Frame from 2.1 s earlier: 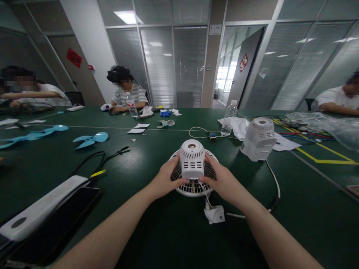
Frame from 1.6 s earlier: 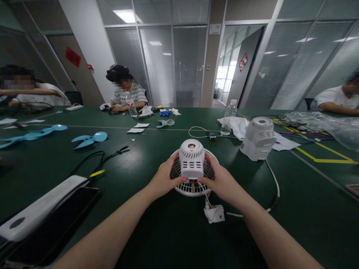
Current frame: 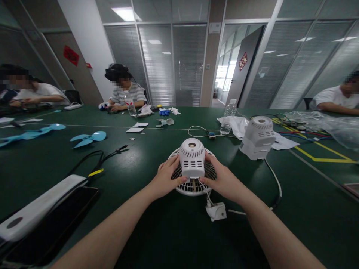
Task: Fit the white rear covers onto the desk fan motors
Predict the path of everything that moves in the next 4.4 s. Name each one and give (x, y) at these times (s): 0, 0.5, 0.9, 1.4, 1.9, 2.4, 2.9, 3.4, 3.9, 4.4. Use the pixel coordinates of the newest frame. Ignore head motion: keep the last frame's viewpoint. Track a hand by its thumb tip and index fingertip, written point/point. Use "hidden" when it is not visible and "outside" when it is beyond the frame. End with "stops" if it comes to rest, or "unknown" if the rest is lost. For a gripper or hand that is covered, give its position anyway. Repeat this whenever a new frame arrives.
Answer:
left hand: (186, 176)/(184, 156) (186, 176)/(182, 155) (185, 174)/(182, 155) (185, 174)/(183, 156) (186, 180)/(179, 151) (186, 180)/(177, 149) (186, 177)/(180, 150) stops
right hand: (202, 178)/(202, 152) (201, 175)/(203, 152) (202, 175)/(204, 150) (202, 175)/(205, 149) (202, 178)/(207, 147) (208, 182)/(206, 158) (208, 182)/(207, 160) (207, 178)/(207, 152) (200, 175)/(202, 151) (199, 177)/(202, 152)

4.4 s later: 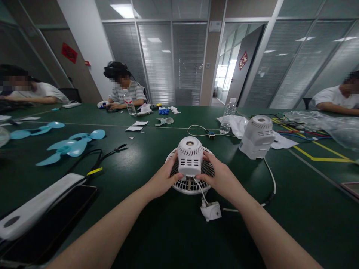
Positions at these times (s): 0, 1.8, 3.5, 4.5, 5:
desk fan motor with white grille: (190, 174) (186, 176) (284, 189) stops
white vented rear cover: (190, 155) (190, 157) (307, 182) (311, 165) (275, 114)
left hand: (182, 174)/(179, 150) (182, 181)/(177, 150) (173, 168)/(175, 160) stops
right hand: (198, 176)/(201, 151) (195, 184)/(200, 149) (330, 187)/(337, 161) (304, 163)/(324, 145) (269, 115)/(293, 92)

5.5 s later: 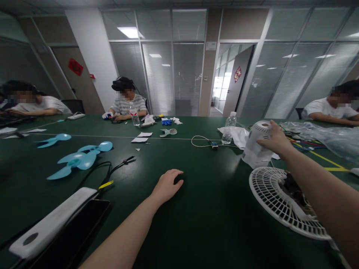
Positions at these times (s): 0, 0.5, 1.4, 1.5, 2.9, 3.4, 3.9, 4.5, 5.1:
desk fan motor with white grille: (288, 200) (288, 200) (288, 200) (288, 200) hidden (223, 197) (204, 193) (201, 183) (206, 188)
white vented rear cover: (258, 133) (245, 134) (201, 133) stops
stack of white rear covers: (257, 152) (243, 152) (199, 152) (199, 151) (199, 146) stops
left hand: (183, 180)/(183, 172) (183, 180)/(183, 172) (182, 180)/(184, 172) (182, 180)/(183, 172) (183, 180)/(184, 172) (183, 177)/(184, 171) (184, 173)/(184, 167) (181, 172)/(182, 164) (197, 204)/(192, 167)

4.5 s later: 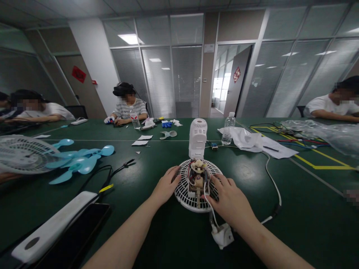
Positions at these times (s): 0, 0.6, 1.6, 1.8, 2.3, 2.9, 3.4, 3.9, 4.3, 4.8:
desk fan motor with white grille: (199, 184) (204, 190) (204, 189) (203, 190) (204, 190) (204, 190) (204, 190) (205, 196) stops
white vented rear cover: (199, 132) (199, 132) (196, 130) (196, 129) (195, 130) (197, 130) (208, 141) (206, 170) (210, 173) (210, 174)
left hand: (180, 174)/(181, 166) (195, 205)/(190, 168) stops
right hand: (206, 193)/(210, 175) (218, 166)/(215, 158) (200, 133)/(202, 120) (200, 133)/(201, 120) (194, 139)/(210, 123) (197, 135)/(207, 121) (211, 150)/(220, 137) (205, 184)/(217, 159) (205, 187)/(222, 158) (208, 189)/(220, 158)

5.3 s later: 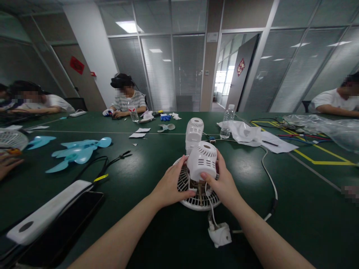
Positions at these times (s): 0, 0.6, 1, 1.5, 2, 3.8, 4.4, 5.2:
desk fan motor with white grille: (199, 188) (199, 188) (198, 189) (199, 189) (197, 183) stops
white vented rear cover: (202, 161) (203, 164) (200, 168) (199, 170) (196, 166) (193, 164) stops
left hand: (193, 193)/(184, 156) (193, 193)/(183, 154) (192, 194)/(182, 155) (193, 196)/(184, 156) (193, 189)/(180, 154) (189, 182)/(179, 154) stops
right hand: (201, 172)/(216, 148) (202, 174)/(215, 148) (201, 185)/(210, 150) (200, 192)/(209, 151) (199, 184)/(209, 152) (205, 184)/(205, 156) (203, 181)/(205, 155) (202, 179)/(206, 155)

